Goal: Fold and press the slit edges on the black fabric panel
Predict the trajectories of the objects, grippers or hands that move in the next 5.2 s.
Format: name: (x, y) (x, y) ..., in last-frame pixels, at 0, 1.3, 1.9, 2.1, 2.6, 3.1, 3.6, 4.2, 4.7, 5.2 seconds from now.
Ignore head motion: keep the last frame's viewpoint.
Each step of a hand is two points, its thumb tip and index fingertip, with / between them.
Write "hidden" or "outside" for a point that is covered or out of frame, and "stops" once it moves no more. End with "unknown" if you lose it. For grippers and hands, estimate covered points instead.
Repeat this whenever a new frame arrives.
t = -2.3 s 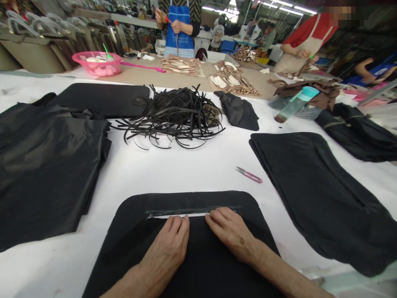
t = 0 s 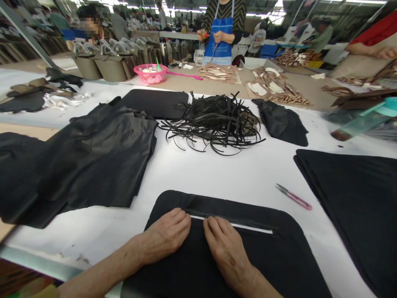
black fabric panel with slit: (223, 252) (218, 247) (224, 255) (225, 256) (229, 258) (230, 252) (223, 248) (219, 242) stops
left hand: (184, 230)/(191, 224) (159, 219)/(172, 206) (181, 234)/(196, 222) (182, 234)/(197, 222) (177, 235)/(196, 224) (182, 226)/(195, 218) (178, 210)/(188, 212) (178, 206)/(187, 209) (184, 207)/(188, 212) (183, 206)/(190, 204)
right hand: (213, 232)/(202, 221) (192, 227)/(180, 214) (218, 239)/(211, 227) (236, 241)/(228, 228) (284, 252)/(268, 236) (289, 250)/(271, 237) (214, 220)/(209, 222) (199, 212)/(193, 213) (198, 207)/(195, 212) (204, 208)/(201, 211)

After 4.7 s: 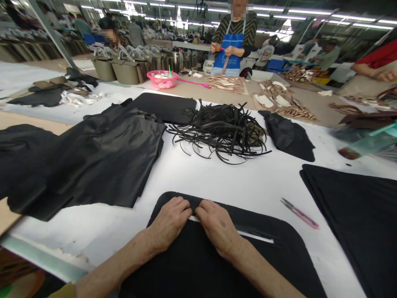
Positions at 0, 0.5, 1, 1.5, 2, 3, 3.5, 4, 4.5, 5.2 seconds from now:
left hand: (188, 213)/(190, 219) (186, 212)/(193, 210) (187, 210)/(190, 215) (188, 209)/(191, 215) (184, 214)/(193, 211) (189, 209)/(193, 214) (188, 207)/(192, 212) (192, 212)/(199, 214) stops
right hand: (201, 215)/(198, 220) (208, 217)/(204, 219) (209, 219)/(208, 223) (210, 215)/(208, 220) (211, 219)/(208, 221) (212, 216)/(209, 220) (212, 213)/(208, 216) (213, 212)/(210, 216) stops

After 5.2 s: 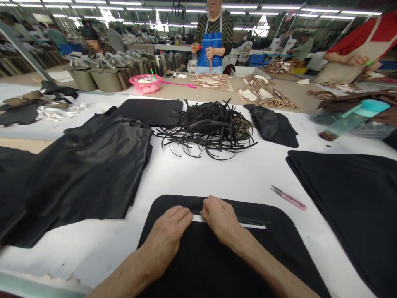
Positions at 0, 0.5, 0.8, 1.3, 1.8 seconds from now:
left hand: (178, 221)/(192, 215) (191, 230)/(206, 224) (192, 230)/(207, 222) (194, 233)/(206, 222) (196, 233)/(206, 222)
right hand: (206, 210)/(206, 216) (225, 221)/(221, 213) (228, 221)/(226, 221) (227, 217)/(227, 224) (225, 216)/(226, 222)

